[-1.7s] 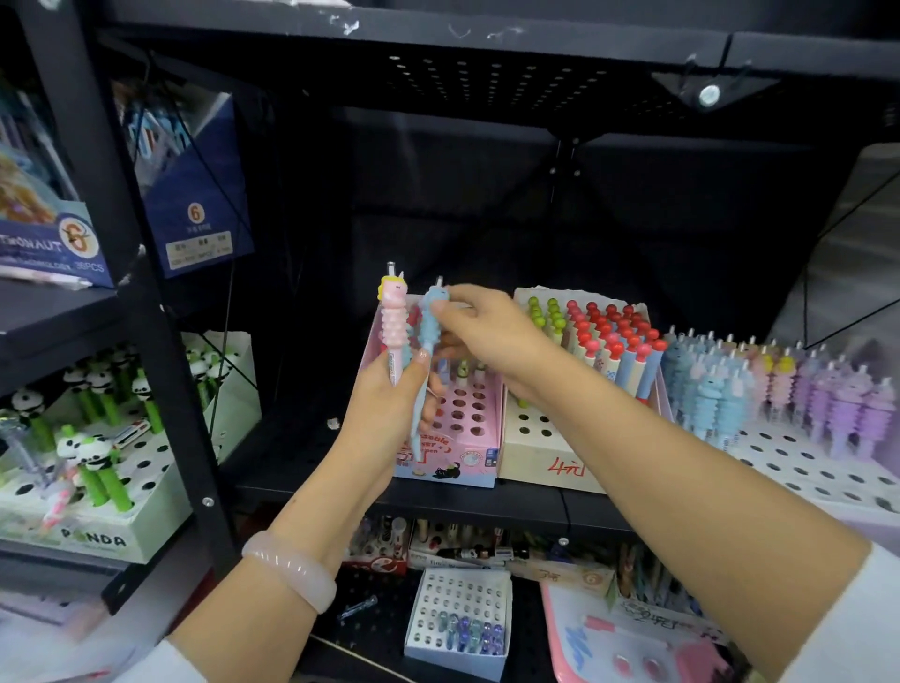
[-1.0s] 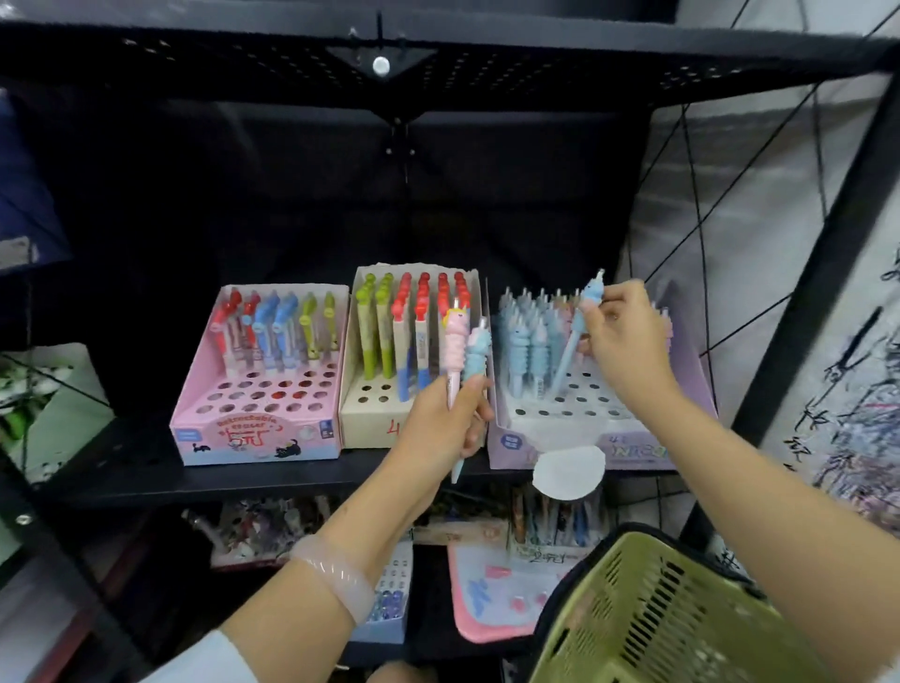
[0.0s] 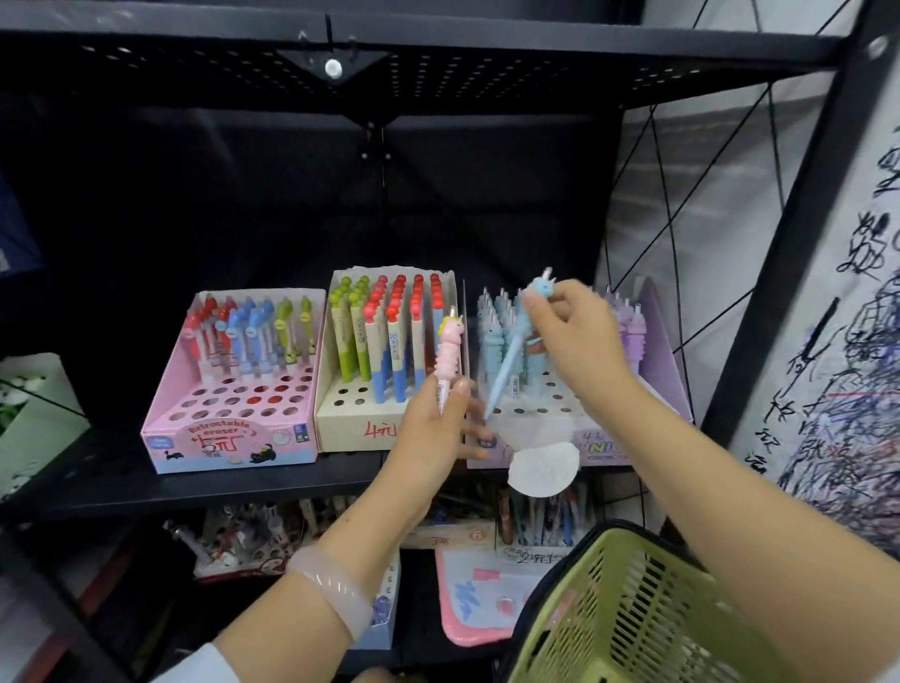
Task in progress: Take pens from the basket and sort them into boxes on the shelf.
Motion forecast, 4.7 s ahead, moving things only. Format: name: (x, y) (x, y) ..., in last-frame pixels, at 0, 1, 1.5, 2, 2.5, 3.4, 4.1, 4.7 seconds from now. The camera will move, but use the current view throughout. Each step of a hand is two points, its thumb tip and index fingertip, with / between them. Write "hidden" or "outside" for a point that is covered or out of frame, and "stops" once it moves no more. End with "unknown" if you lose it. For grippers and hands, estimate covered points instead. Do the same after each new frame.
pink unicorn pen: (446, 372) (467, 352) (572, 315) (558, 317) (548, 333) (561, 363) hidden hidden
purple unicorn pen: hidden hidden hidden hidden hidden hidden outside (630, 624)
left hand: (462, 376)/(476, 386) (464, 365)/(482, 368) (506, 335)/(506, 303) (510, 344)/(510, 311) (516, 353)/(513, 309) (647, 631)/(651, 603) outside/(673, 682) (641, 633)/(646, 637)
right hand: (525, 287)/(525, 305) (470, 319)/(460, 340) (577, 282)/(592, 291) (554, 287)/(571, 294) (541, 315)/(556, 311) (683, 663)/(670, 644) outside (621, 649)/(603, 629)

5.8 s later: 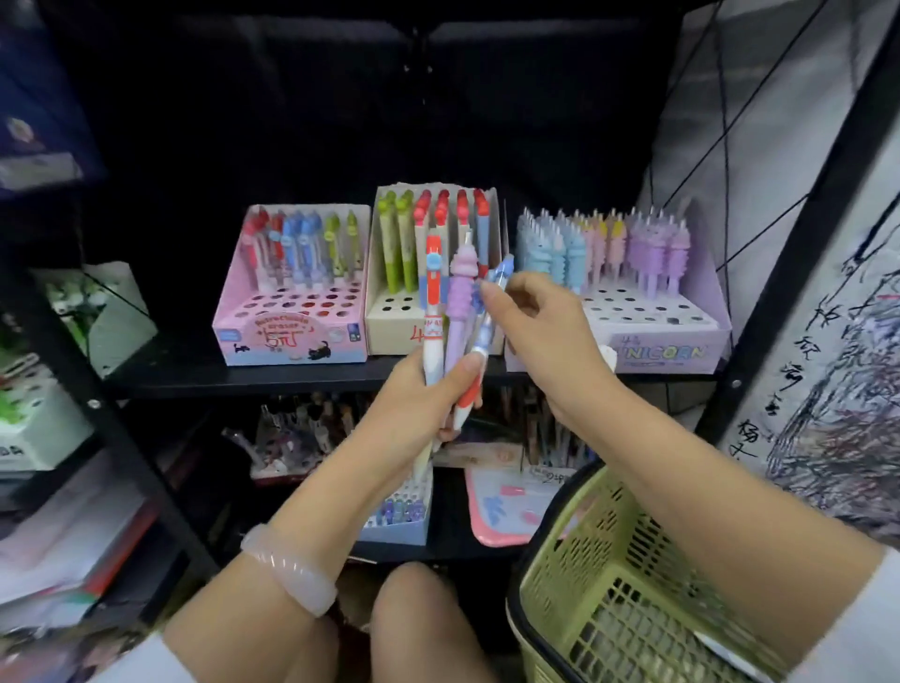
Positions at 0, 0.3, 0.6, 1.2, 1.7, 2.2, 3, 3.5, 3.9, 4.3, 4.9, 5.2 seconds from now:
blue and white pen with red grip: (481, 344) (391, 296) (337, 218) (285, 254) hidden hidden hidden hidden hidden hidden hidden hidden
blue retractable pen: (440, 371) (361, 310) (266, 294) (220, 279) (245, 264) (272, 244) (301, 249) hidden hidden hidden hidden hidden
purple unicorn pen: (458, 313) (346, 287) (249, 269) (198, 250) (222, 248) (240, 231) (244, 257) (453, 207) (695, 221) (683, 240) hidden hidden
green and white retractable pen: (429, 423) (336, 394) (246, 358) (203, 327) (224, 328) (244, 312) (224, 325) (395, 314) (549, 302) (559, 289) (542, 289) (480, 276)
red and white pen with blue badge: (433, 321) (322, 293) (221, 277) (170, 260) (197, 255) (223, 235) (195, 262) (378, 252) (545, 246) (549, 242) (521, 252) (454, 242)
left hand: (476, 351)/(472, 383) (379, 321)/(377, 347) (273, 290)/(287, 315) (217, 268)/(229, 277) (239, 272)/(247, 263) (256, 252)/(260, 238) (240, 276)/(250, 286) (412, 261)/(427, 283) (567, 267)/(566, 275) (575, 260)/(589, 265) (548, 268)/(562, 278) (484, 255)/(503, 270)
right hand: (483, 278)/(491, 308) (404, 240)/(398, 239) (353, 160)/(351, 168) (274, 221)/(287, 220) (229, 223)/(246, 239) (271, 192)/(274, 200) (298, 230)/(309, 224) (461, 153)/(449, 168) (706, 181)/(707, 184) (686, 201)/(690, 200) (628, 227)/(624, 226) (498, 219)/(483, 226)

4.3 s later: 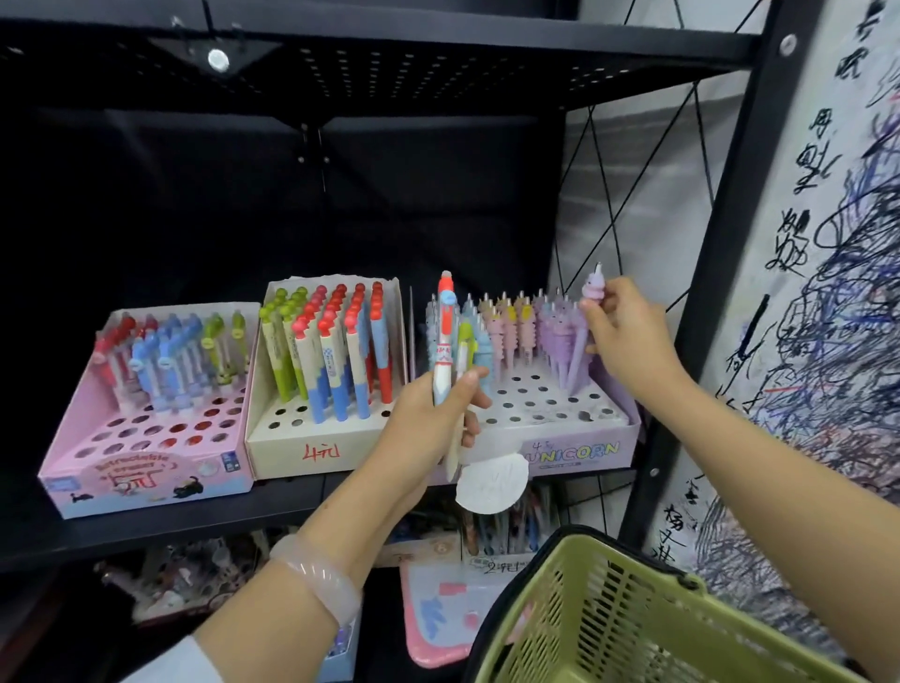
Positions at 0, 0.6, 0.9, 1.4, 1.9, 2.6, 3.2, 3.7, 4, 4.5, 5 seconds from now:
green and white retractable pen: (458, 400) (440, 403) (365, 399) (210, 319) (218, 340) (238, 355) hidden hidden hidden hidden hidden
red and white pen with blue badge: (444, 349) (412, 364) (324, 365) (53, 399) (30, 390) (75, 381) (167, 366) (145, 333) (74, 338) (94, 357) (84, 378)
left hand: (472, 367)/(489, 371) (444, 379)/(460, 389) (368, 375)/(392, 390) (121, 409)/(129, 432) (65, 392)/(90, 420) (96, 398)/(129, 404) (187, 364)/(231, 387) (124, 387)/(134, 363) (40, 408)/(37, 395) (54, 410)/(55, 397) (48, 397)/(63, 374)
right hand: (581, 295)/(586, 291) (526, 325)/(524, 323) (380, 335)/(365, 344) (204, 259)/(220, 262) (199, 288)/(227, 281) (224, 330)/(256, 312) (199, 294)/(185, 300) (186, 269)/(205, 270) (87, 283)/(115, 278) (94, 310)/(119, 306) (100, 324)/(130, 300)

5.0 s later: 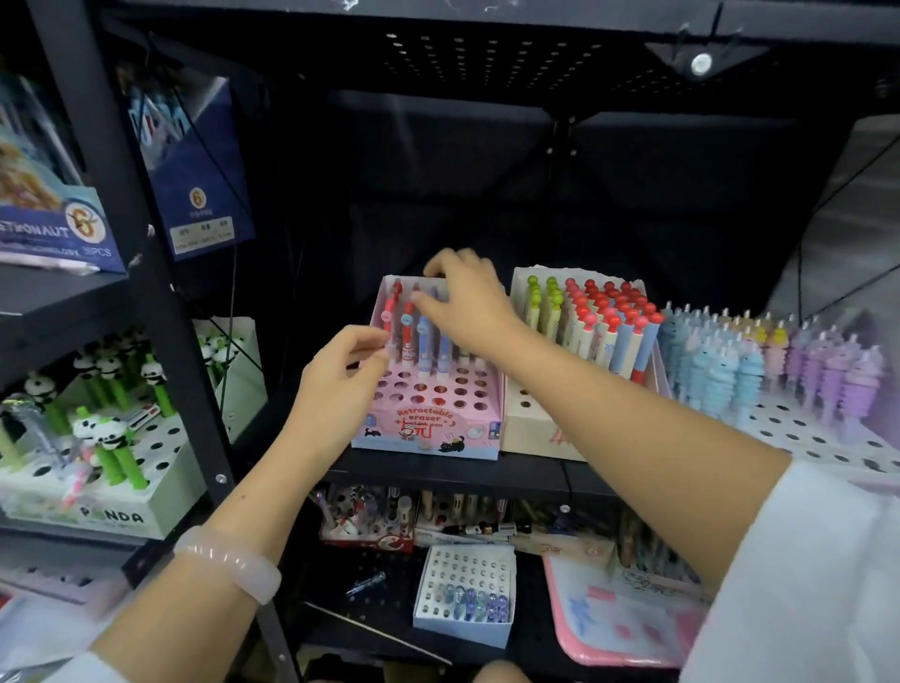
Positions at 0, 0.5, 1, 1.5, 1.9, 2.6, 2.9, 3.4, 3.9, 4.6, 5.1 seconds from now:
green and white retractable pen: hidden hidden hidden hidden hidden hidden hidden outside outside (688, 422) (491, 296)
green pen with ball top: hidden hidden hidden hidden hidden hidden hidden outside outside (641, 433) (396, 333)
green pen with ball top: hidden hidden hidden hidden hidden hidden outside outside (865, 643) (600, 417) (359, 320)
pink unicorn pen: hidden hidden hidden hidden hidden hidden hidden outside outside (616, 464) (382, 357)
white pen with coral pink top: hidden hidden hidden hidden hidden hidden hidden outside outside (636, 542) (405, 426)
red and white pen with blue badge: hidden hidden hidden hidden hidden hidden hidden outside outside (618, 522) (393, 396)
left hand: (382, 347)/(394, 329) (775, 616)/(798, 612) outside outside outside outside outside outside outside (656, 498)/(663, 498) (415, 373)/(419, 360)
right hand: (411, 289)/(425, 270) (787, 576)/(778, 580) outside outside outside outside outside outside outside/(868, 601) (703, 376)/(680, 378) (502, 247)/(515, 265)

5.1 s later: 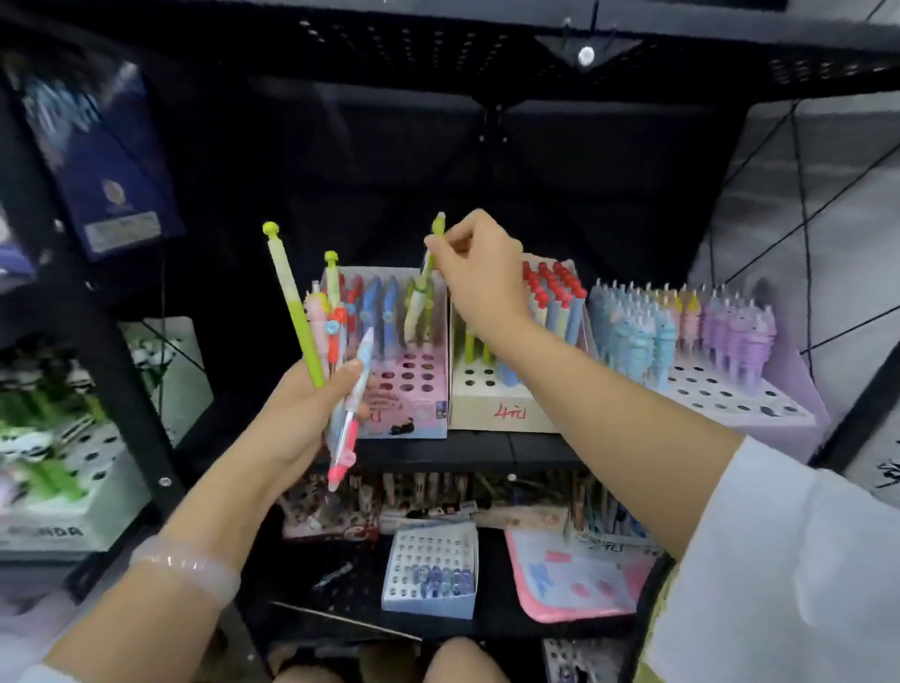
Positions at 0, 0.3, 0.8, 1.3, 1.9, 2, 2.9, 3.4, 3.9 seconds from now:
green and white retractable pen: (423, 279) (407, 315) (400, 324) hidden hidden hidden hidden hidden hidden
green pen with ball top: (336, 321) (309, 315) (344, 322) (479, 271) (472, 318) (470, 323) (471, 323) (471, 323) hidden
green pen with ball top: (297, 310) (267, 308) (301, 314) (361, 318) (364, 325) (366, 326) (493, 297) (488, 324) hidden
pink unicorn pen: (323, 345) (290, 342) (320, 350) (380, 355) (385, 358) (387, 359) (388, 366) (382, 370) (388, 374)
white pen with coral pink top: (352, 411) (331, 406) (354, 414) (404, 418) (412, 421) (415, 422) (418, 422) (414, 425) (419, 429)
red and white pen with blue badge: (337, 383) (315, 383) (339, 396) (391, 397) (398, 401) (400, 402) (402, 403) stops
left hand: (356, 358)/(363, 346) (331, 356)/(340, 341) (357, 369)/(372, 367) (408, 370)/(418, 375) (415, 373)/(425, 374) (417, 373)/(427, 374) (418, 377)/(425, 376) (415, 382)/(422, 378) (425, 381)/(432, 377)
right hand: (433, 232)/(446, 249) (410, 278)/(423, 288) (384, 259)/(378, 278) (495, 212)/(498, 230) (481, 273)/(488, 278) (484, 294)/(483, 303) (493, 272)/(501, 278) (489, 303)/(498, 300) (430, 319)/(430, 341)

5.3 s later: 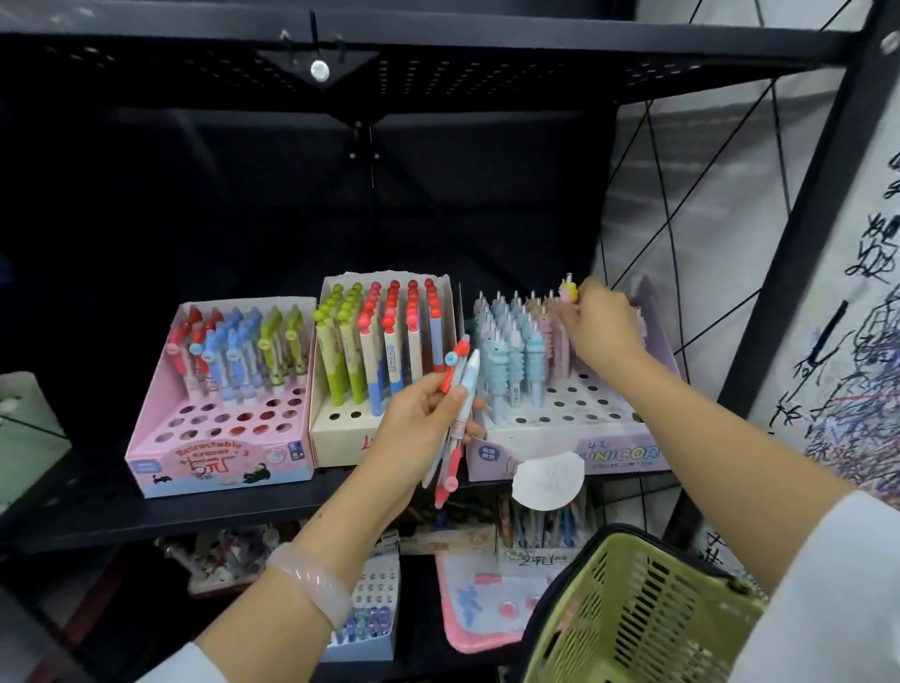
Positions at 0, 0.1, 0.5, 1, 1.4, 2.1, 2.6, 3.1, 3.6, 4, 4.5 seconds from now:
pink unicorn pen: (564, 332) (562, 333) (560, 349) (550, 354) hidden hidden hidden hidden hidden hidden hidden
white pen with coral pink top: (458, 427) (455, 429) (450, 417) (389, 393) (345, 419) (150, 340) (159, 375) (115, 369) (115, 369) hidden hidden
red and white pen with blue badge: (444, 410) (440, 411) (429, 407) (375, 408) (258, 456) (94, 472) (81, 460) (160, 339) (200, 372) hidden hidden
left hand: (462, 383)/(478, 379) (458, 383)/(473, 379) (441, 381)/(455, 368) (370, 367)/(388, 355) (283, 401)/(291, 417) (97, 441)/(114, 421) (89, 432)/(81, 424) (105, 407)/(104, 376) (131, 433)/(142, 408) (154, 422)/(163, 396) (573, 626)/(589, 619)
right hand: (563, 299)/(582, 303) (566, 303)/(584, 307) (570, 324)/(578, 329) (406, 443)/(397, 423) (372, 388)/(367, 411) (158, 293)/(172, 309) (162, 345)/(182, 348) (145, 279)/(169, 271) (175, 353)/(204, 328) (215, 367)/(215, 352) (599, 649)/(593, 650)

